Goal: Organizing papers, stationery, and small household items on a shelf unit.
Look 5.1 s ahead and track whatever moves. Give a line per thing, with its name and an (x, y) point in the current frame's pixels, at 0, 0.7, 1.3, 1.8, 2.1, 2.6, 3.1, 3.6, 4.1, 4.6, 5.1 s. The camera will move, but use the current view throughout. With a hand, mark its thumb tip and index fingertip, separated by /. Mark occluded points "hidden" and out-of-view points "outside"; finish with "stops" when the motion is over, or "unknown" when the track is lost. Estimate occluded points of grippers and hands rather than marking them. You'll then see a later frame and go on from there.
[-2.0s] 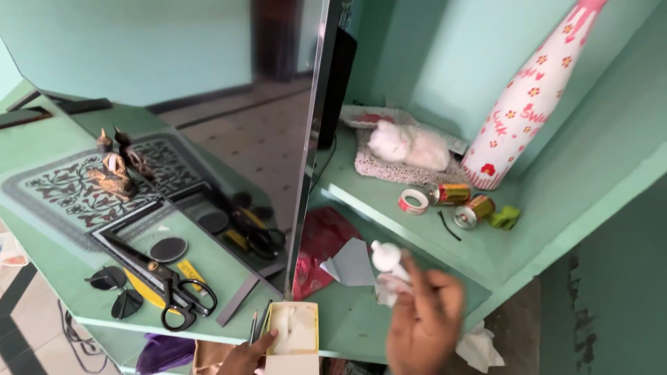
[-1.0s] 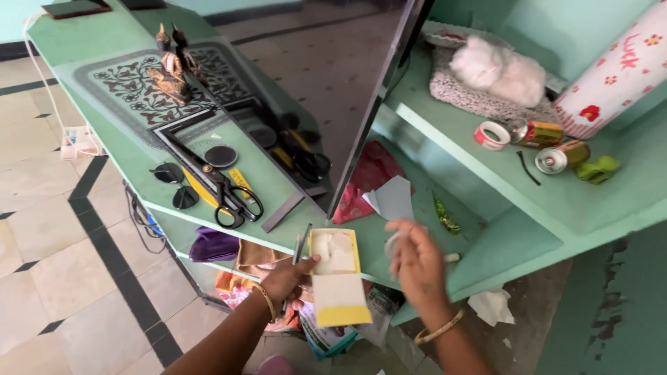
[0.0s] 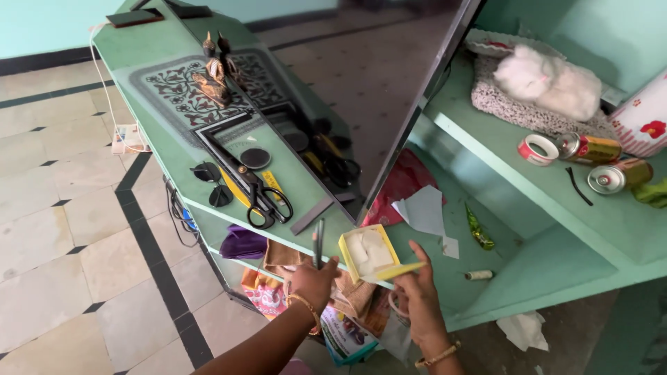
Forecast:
small yellow cardboard box: (371, 256) (365, 263) (370, 270) (355, 274) (357, 280) (352, 288) (358, 288) (341, 284) (350, 280) (351, 295) (359, 293)
bunch of pens and pencils: (318, 245) (336, 245) (332, 252) (318, 252) (322, 260) (316, 266) (321, 266) (300, 262) (310, 255) (309, 268) (318, 266)
thin pale pink ring: (398, 304) hidden hidden hidden hidden (515, 216) (550, 197) stops
folded white paper sheet: (422, 209) (422, 209) (419, 207) (420, 306) hidden hidden hidden hidden hidden hidden hidden
cream thread spool: (478, 275) (478, 275) (478, 275) (478, 275) (478, 275) (478, 275) (478, 275) (486, 269) (446, 243) (599, 222) (604, 221)
left hand: (338, 257)/(331, 268) (354, 261)/(347, 250) (344, 269)/(318, 268) (326, 270)/(328, 273) (329, 278)/(332, 282) (323, 286)/(324, 283) (329, 285)/(329, 286) (313, 280)/(312, 287) (320, 274)/(326, 271) (322, 287)/(326, 281) (331, 288)/(332, 286)
right hand: (402, 275)/(410, 246) (363, 243)/(385, 251) (398, 227)/(412, 213) (428, 319)/(431, 320) (429, 369)/outside (537, 244)/(538, 224) (503, 260)/(503, 243) (441, 268)/(473, 259) (445, 254)/(447, 241) (599, 244)/(602, 219) (594, 245)/(604, 239)

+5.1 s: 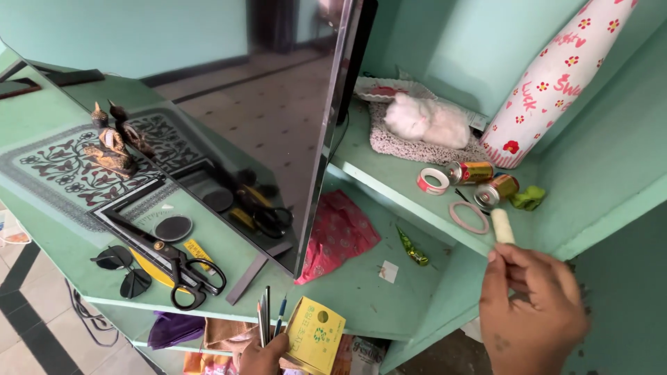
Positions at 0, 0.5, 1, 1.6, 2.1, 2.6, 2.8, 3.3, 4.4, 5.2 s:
small yellow cardboard box: (315, 334) (306, 335) (290, 332) (264, 330) (268, 332) (273, 333) (268, 333) (255, 329) (252, 327) (250, 311)
bunch of pens and pencils: (268, 317) (259, 322) (242, 317) (211, 323) (217, 319) (222, 316) (215, 315) (203, 312) (200, 305) (200, 291)
cream thread spool: (502, 227) (484, 219) stops
red patterned cloth: (337, 233) (337, 233) (337, 233) (360, 193) (318, 186) (368, 204) (385, 210) (393, 212) (370, 265) (347, 195)
shiny green foil cone: (412, 248) (412, 248) (412, 248) (412, 248) (412, 248) (400, 289) (395, 307) (381, 355) hidden hidden
small white paper square: (389, 272) (389, 272) (389, 272) (389, 272) (389, 272) (389, 272) (389, 272) (321, 335) hidden hidden
left hand: (285, 337)/(287, 334) (275, 340)/(275, 336) (259, 336)/(264, 338) (228, 336)/(234, 329) unknown
right hand: (498, 252)/(504, 247) (480, 276)/(486, 259) (320, 286)/(339, 247) (367, 197)/(371, 188) (289, 192)/(292, 188) (376, 202)/(380, 204) (403, 217)/(410, 220) (405, 230)/(412, 233) (387, 289)/(393, 288) (340, 189)/(350, 186)

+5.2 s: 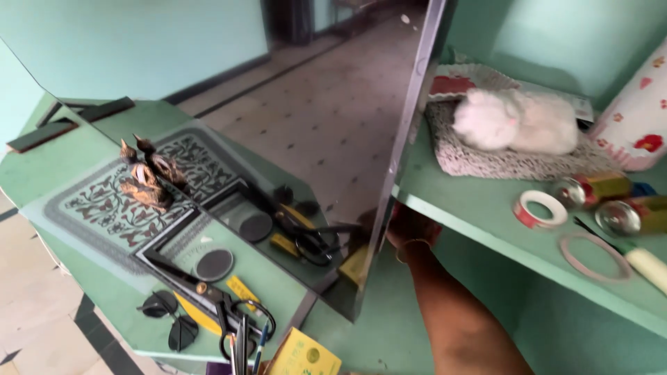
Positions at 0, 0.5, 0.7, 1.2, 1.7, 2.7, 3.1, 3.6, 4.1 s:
small yellow cardboard box: (306, 359) (304, 344) (310, 337) (318, 342) (324, 350) (277, 371) outside outside hidden
bunch of pens and pencils: (249, 337) (249, 324) (252, 318) (254, 332) (258, 337) (203, 355) (219, 363) outside (386, 346)
red patterned cloth: (409, 219) (371, 216) (365, 239) (374, 312) (433, 282) (402, 355) outside hidden hidden
right hand: (394, 206)/(405, 200) (347, 220)/(348, 213) (354, 241)/(349, 237) (379, 314)/(373, 306) (434, 306)/(438, 289) (417, 367)/(411, 363) outside outside unknown

